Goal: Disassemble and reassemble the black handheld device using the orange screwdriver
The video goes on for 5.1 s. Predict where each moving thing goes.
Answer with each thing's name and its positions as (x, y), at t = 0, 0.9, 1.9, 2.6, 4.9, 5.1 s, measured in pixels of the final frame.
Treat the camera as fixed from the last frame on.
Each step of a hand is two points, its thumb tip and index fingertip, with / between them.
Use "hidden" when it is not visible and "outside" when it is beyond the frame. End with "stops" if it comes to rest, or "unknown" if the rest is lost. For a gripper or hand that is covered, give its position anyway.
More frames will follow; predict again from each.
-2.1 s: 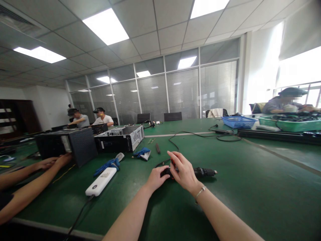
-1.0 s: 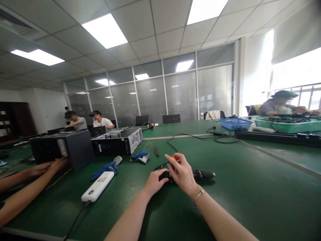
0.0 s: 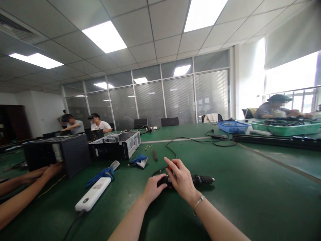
orange-handled screwdriver: (172, 168) (171, 167) hidden (185, 217) stops
black corded handheld device: (192, 179) (192, 179) (189, 179) (184, 179) (263, 169) hidden
black device casing cover: hidden hidden hidden (180, 178) (256, 165) hidden
left hand: (167, 186)/(169, 176) (167, 186)/(169, 176) (164, 183)/(167, 177) (166, 185)/(168, 175) (165, 186)/(167, 184) (165, 186)/(167, 184)
right hand: (170, 170)/(166, 158) (171, 168)/(167, 156) (163, 186)/(154, 172) (193, 180)/(189, 166) (268, 170)/(276, 177) unknown

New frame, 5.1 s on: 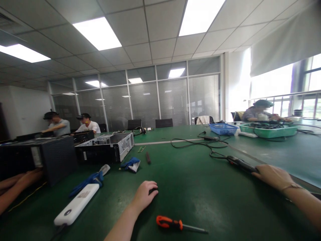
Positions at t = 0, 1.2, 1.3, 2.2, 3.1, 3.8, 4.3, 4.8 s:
black device casing cover: hidden hidden hidden (234, 170) (183, 175) (178, 197) stops
left hand: (157, 191)/(160, 189) (158, 193)/(160, 189) (158, 192)/(160, 189) (158, 192)/(160, 190) (158, 192)/(160, 182) (163, 204)/(164, 192) stops

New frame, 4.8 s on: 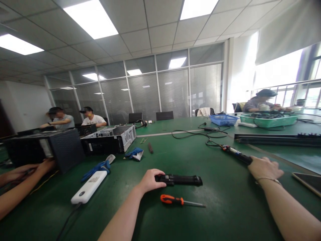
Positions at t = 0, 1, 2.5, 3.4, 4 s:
black corded handheld device: hidden (195, 159) (183, 168) stops

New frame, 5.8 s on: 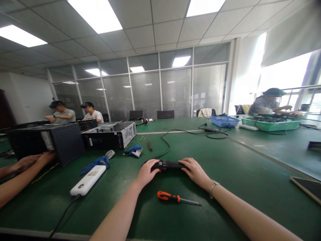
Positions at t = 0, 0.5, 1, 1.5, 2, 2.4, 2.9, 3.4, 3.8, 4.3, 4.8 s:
orange-handled screwdriver: (176, 198) (176, 198) (176, 198) (176, 198) (176, 198) (176, 198) (176, 198) (177, 145) (175, 157) (172, 157) (169, 157)
right hand: (183, 168)/(178, 162) (183, 168)/(177, 162) (184, 167)/(177, 161) (184, 168)/(178, 162) (183, 170)/(178, 164) (182, 171)/(179, 166) (174, 186)/(172, 178) (171, 150)/(178, 138) (172, 159)/(174, 146) (171, 160)/(171, 146) (171, 162)/(166, 147)

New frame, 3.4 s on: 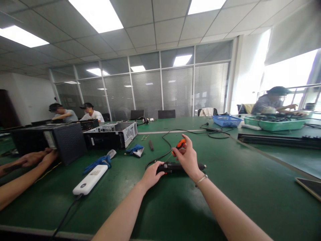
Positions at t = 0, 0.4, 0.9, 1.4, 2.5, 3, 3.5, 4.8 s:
orange-handled screwdriver: (180, 145) (177, 156) (174, 157) (171, 157) (170, 157) (169, 158) stops
black device casing cover: (174, 167) (170, 166) (169, 166) (167, 166) (167, 166) (166, 166) stops
right hand: (174, 150)/(180, 138) (174, 159)/(176, 146) (173, 160)/(173, 146) (173, 162)/(168, 147) (173, 163)/(168, 149) (171, 163)/(167, 150) stops

